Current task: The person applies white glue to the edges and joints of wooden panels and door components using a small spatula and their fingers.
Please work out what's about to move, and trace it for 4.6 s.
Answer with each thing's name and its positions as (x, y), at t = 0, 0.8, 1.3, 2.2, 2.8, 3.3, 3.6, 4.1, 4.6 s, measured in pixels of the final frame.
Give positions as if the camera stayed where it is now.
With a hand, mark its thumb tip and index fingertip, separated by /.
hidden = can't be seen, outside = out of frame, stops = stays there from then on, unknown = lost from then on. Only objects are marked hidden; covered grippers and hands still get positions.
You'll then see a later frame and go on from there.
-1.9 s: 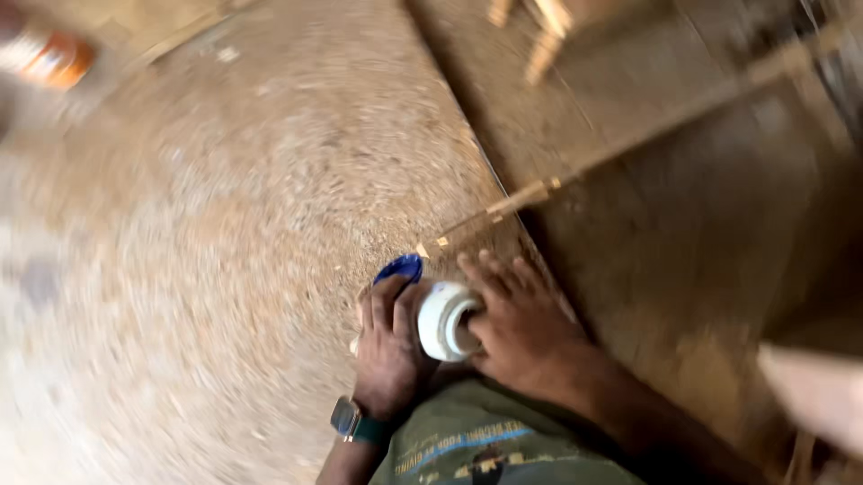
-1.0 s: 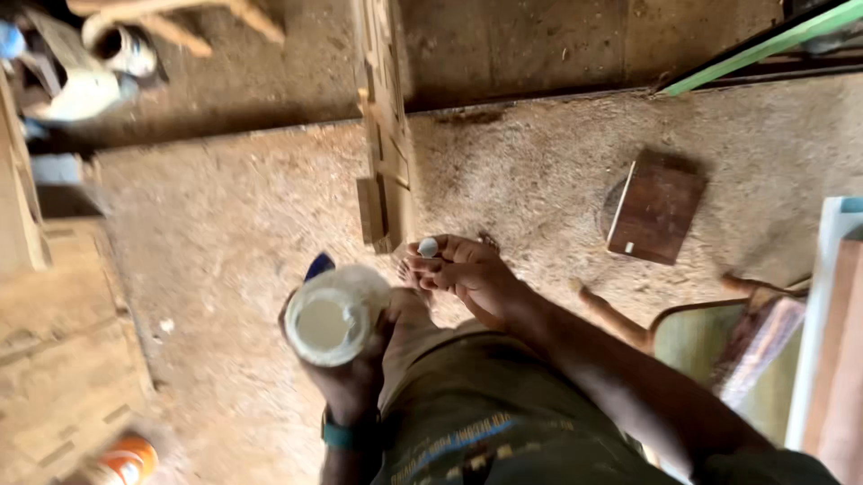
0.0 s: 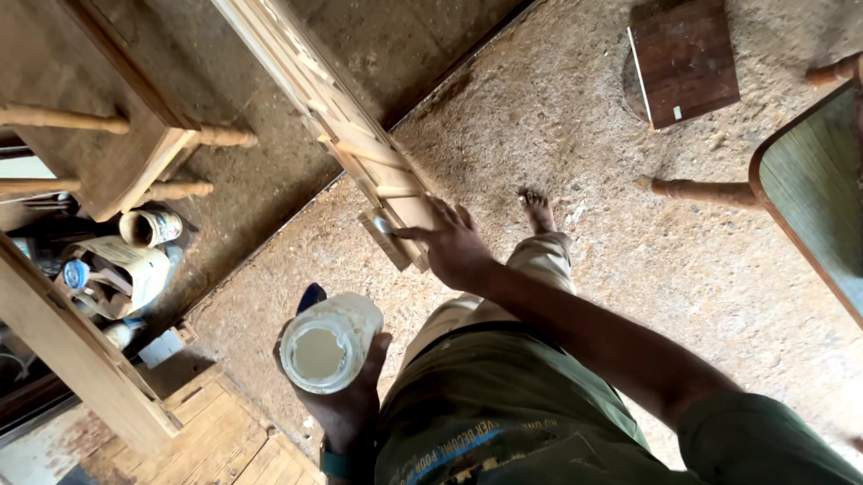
white plastic glue jar: (330, 344) (334, 332) (339, 332) (397, 322) (364, 331) (350, 337) (355, 335) (359, 331) (364, 329)
blue plastic lid: (311, 298) (314, 286) (320, 286) (335, 290) (333, 288) (323, 294) (326, 292) (329, 290) (334, 287)
left hand: (389, 339)/(301, 320) (390, 327)/(308, 307) (396, 328)/(313, 306) (410, 322)/(358, 302) (414, 329)/(339, 308) (404, 337)/(321, 315) (408, 335)/(329, 311) (413, 331)/(331, 309) (417, 328)/(333, 308)
right hand: (431, 245)/(389, 230) (422, 253)/(380, 222) (423, 250)/(378, 215) (426, 329)/(437, 312) (442, 275)/(423, 247) (442, 246)/(406, 234) (436, 243)/(397, 225) (425, 217)/(384, 207) (427, 215)/(389, 210)

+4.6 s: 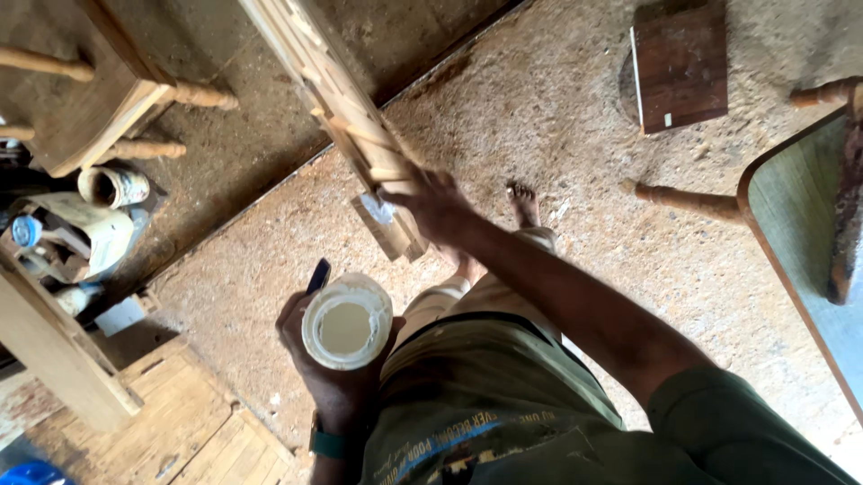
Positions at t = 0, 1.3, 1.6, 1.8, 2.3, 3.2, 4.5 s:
right hand: (417, 203)/(377, 195) (410, 243)/(370, 206) (430, 262)/(391, 233) (435, 261)/(398, 239) (417, 249)/(382, 208) (432, 274)/(402, 231) (429, 221)/(386, 202)

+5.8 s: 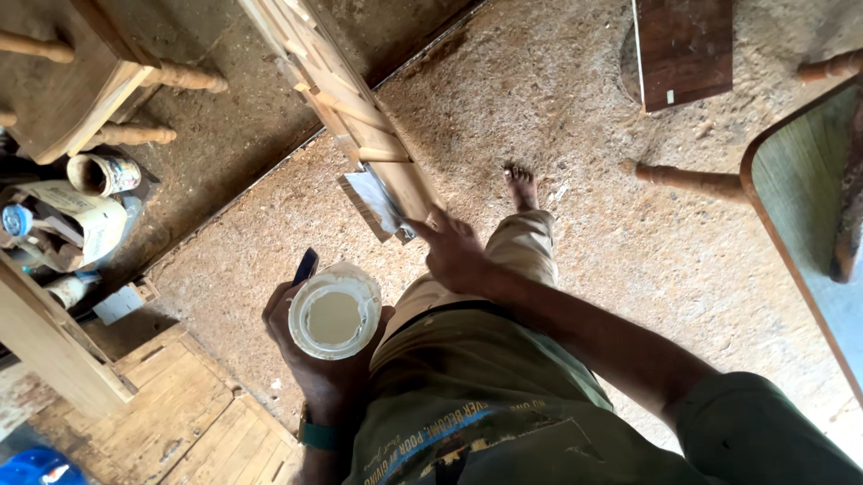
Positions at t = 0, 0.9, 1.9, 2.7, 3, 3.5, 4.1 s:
white plastic glue jar: (336, 311) (331, 313) (328, 316) (334, 316) (337, 317) (358, 358) (422, 401)
blue plastic lid: (306, 265) (301, 267) (296, 273) (296, 275) (297, 277) (305, 335) (367, 400)
left hand: (391, 313)/(310, 286) (387, 316)/(296, 292) (386, 314)/(293, 295) (388, 312)/(315, 293) (392, 310)/(317, 294) (400, 333)/(318, 348) (460, 357)/(384, 410)
right hand: (427, 253)/(403, 216) (402, 267)/(378, 210) (375, 194)/(367, 172) (434, 236)/(400, 212) (446, 238)/(408, 235) (451, 229)/(408, 222) (465, 206)/(433, 188)

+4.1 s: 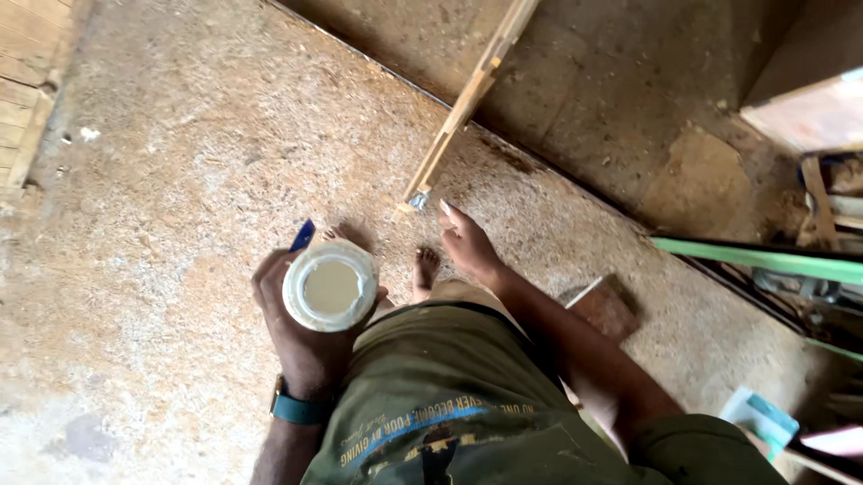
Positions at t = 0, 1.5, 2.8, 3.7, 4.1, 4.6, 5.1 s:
white plastic glue jar: (330, 284) (332, 289) (287, 242) (307, 270) (303, 283) (307, 292) (288, 299)
blue plastic lid: (302, 236) (292, 248) (258, 192) (280, 219) (272, 236) (274, 244) (266, 251)
left hand: (384, 295)/(306, 256) (381, 289)/(308, 263) (342, 255)/(267, 210) (357, 277)/(290, 238) (357, 291)/(279, 253) (355, 297)/(281, 263) (348, 306)/(253, 271)
right hand: (447, 236)/(446, 203) (453, 226)/(432, 187) (465, 184)/(473, 162) (444, 220)/(448, 194) (439, 257)/(426, 212) (430, 242)/(426, 196) (444, 226)/(419, 202)

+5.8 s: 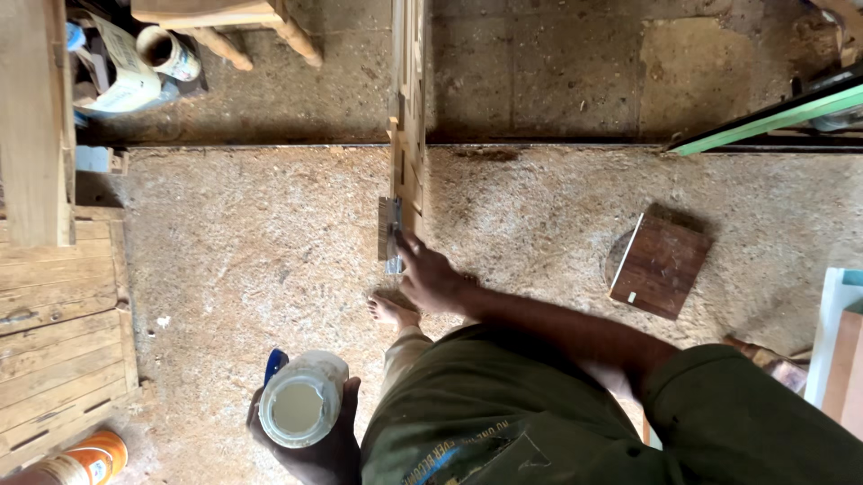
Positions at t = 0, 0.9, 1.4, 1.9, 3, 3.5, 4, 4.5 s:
white plastic glue jar: (303, 397) (310, 396) (280, 396) (179, 370) (143, 196) (149, 93) (220, 70) (303, 85)
blue plastic lid: (275, 365) (282, 361) (250, 363) (147, 338) (116, 139) (174, 33) (262, 29) (355, 95)
left hand: (361, 382)/(271, 387) (365, 382)/(278, 382) (335, 382)/(246, 381) (224, 375)/(146, 352) (153, 218)/(114, 154) (146, 117)/(159, 45) (210, 95)/(241, 32) (274, 94)/(331, 81)
right hand: (408, 277)/(395, 221) (391, 310)/(379, 261) (417, 297)/(412, 242) (281, 342)/(267, 304) (174, 227)/(169, 207) (140, 151)/(180, 121) (196, 113)/(257, 104) (281, 142)/(334, 151)

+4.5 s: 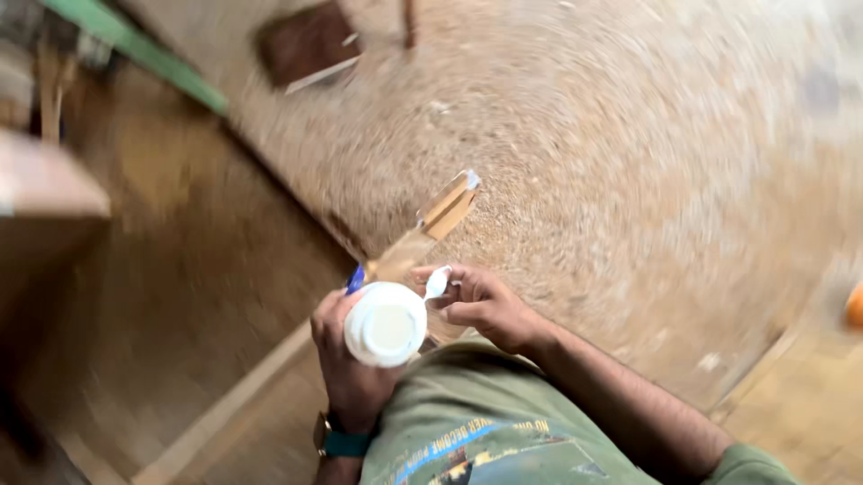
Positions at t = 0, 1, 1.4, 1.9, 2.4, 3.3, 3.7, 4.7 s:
white plastic glue jar: (386, 323) (279, 346) (294, 339) (295, 340) (301, 344) (305, 347) (297, 347) (298, 345)
blue plastic lid: (356, 279) (275, 298) (294, 292) (297, 294) (303, 297) (305, 299) (296, 299) (296, 298)
left hand: (414, 345)/(360, 299) (314, 366)/(273, 311) (323, 364)/(298, 311) (324, 364)/(297, 307) (328, 370)/(306, 317) (331, 371)/(304, 312) (324, 373)/(292, 313) (325, 370)/(294, 311)
right hand: (447, 316)/(418, 277) (426, 233)/(453, 192) (435, 220)/(463, 186) (440, 214)/(457, 184) (452, 224)/(456, 196) (442, 243)/(446, 207) (442, 247)/(448, 209) (430, 255)/(426, 237)

